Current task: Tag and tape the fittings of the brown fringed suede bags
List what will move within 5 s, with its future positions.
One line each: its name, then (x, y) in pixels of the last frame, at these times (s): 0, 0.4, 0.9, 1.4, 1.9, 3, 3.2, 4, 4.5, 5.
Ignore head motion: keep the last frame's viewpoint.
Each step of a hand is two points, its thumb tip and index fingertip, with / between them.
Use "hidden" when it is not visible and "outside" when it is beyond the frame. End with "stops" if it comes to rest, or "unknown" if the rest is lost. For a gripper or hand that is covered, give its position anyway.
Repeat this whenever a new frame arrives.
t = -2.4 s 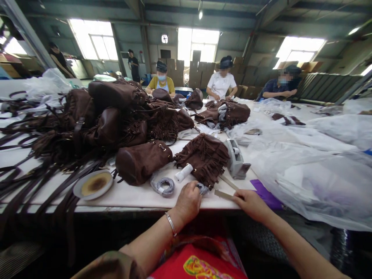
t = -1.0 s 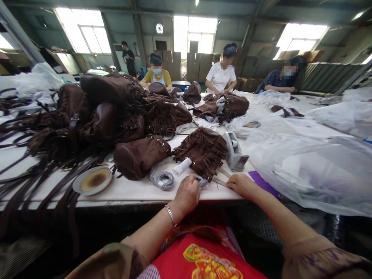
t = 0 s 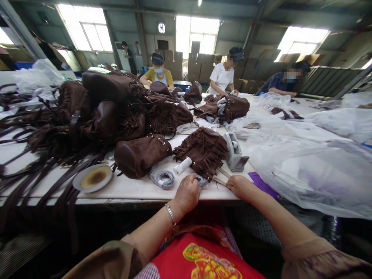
short cardboard strip: (221, 182) (221, 183) (221, 182) (222, 182) (222, 183) (226, 173) (228, 168) (219, 189) (214, 192) (208, 192)
left hand: (199, 188)/(201, 185) (199, 188)/(201, 184) (199, 188)/(200, 184) (199, 188)/(200, 184) (199, 188)/(200, 184) (199, 188)/(200, 184) (199, 188)/(200, 184) (201, 185)/(202, 184) (208, 175)/(207, 181) (207, 184)/(206, 190)
right hand: (227, 186)/(230, 192) (229, 187)/(229, 189) (227, 186)/(228, 190) (229, 187)/(229, 190) (230, 188)/(228, 190) (233, 175)/(234, 177) (231, 173)/(232, 167) (224, 192)/(228, 204) (216, 195)/(221, 205) (208, 190)/(207, 192)

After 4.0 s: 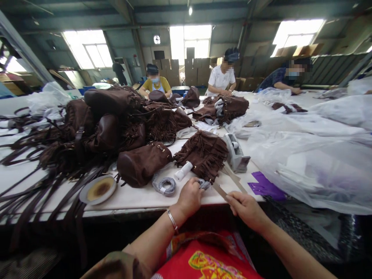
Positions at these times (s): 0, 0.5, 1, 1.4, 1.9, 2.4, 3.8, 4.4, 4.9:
coiled strap in plastic wrap: (204, 184) (208, 183) (207, 188) (203, 185) (197, 184) (198, 184) (194, 191) (193, 187) (193, 188)
short cardboard strip: (221, 192) (216, 196) (210, 196) (208, 199) (204, 204) (207, 203) (197, 194) hidden hidden
left hand: (203, 189)/(204, 189) (209, 179)/(208, 186) (208, 188)/(208, 195) (202, 190)/(203, 194) (197, 188)/(200, 192) (198, 189)/(199, 195) (198, 196)/(199, 200) (198, 192)/(200, 199) (197, 191)/(198, 201)
right hand: (227, 196)/(232, 208) (218, 199)/(224, 209) (209, 195)/(209, 196) (201, 193)/(205, 195) (198, 189)/(197, 187) (197, 185)/(194, 182) (196, 189)/(198, 197) (195, 188)/(194, 189) (195, 186)/(197, 191)

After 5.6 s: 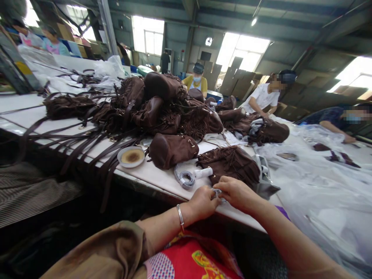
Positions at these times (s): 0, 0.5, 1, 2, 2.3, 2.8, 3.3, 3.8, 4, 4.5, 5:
right hand: (220, 192)/(216, 193) (221, 194)/(220, 198) (223, 203)/(217, 196) unknown

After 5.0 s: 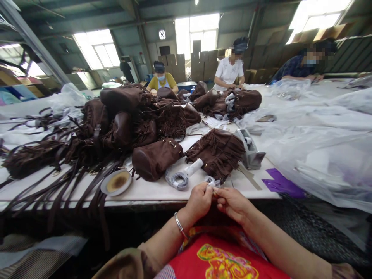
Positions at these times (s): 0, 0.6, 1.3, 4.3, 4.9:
left hand: (212, 186)/(213, 195) (213, 186)/(213, 189) (216, 196)/(216, 191) unknown
right hand: (212, 188)/(216, 192) (213, 186)/(215, 193) (219, 189)/(211, 184) unknown

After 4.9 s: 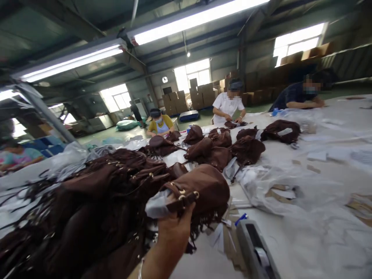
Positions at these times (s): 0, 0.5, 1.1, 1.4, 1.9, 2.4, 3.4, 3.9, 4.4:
brown fringed suede bag: (198, 198) outside outside outside outside outside outside outside outside
left hand: (192, 205)/(188, 193) outside outside unknown

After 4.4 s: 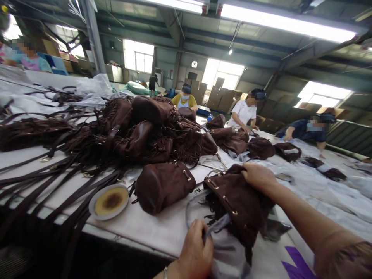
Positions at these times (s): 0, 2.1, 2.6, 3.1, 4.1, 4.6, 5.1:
brown fringed suede bag: (239, 203) (238, 180) (236, 183) (223, 178) (219, 175) stops
right hand: (242, 170)/(244, 171) outside outside/(265, 265) (235, 214)/(231, 212) (236, 204)/(234, 207) (232, 212)/(234, 218) (235, 204)/(234, 208)

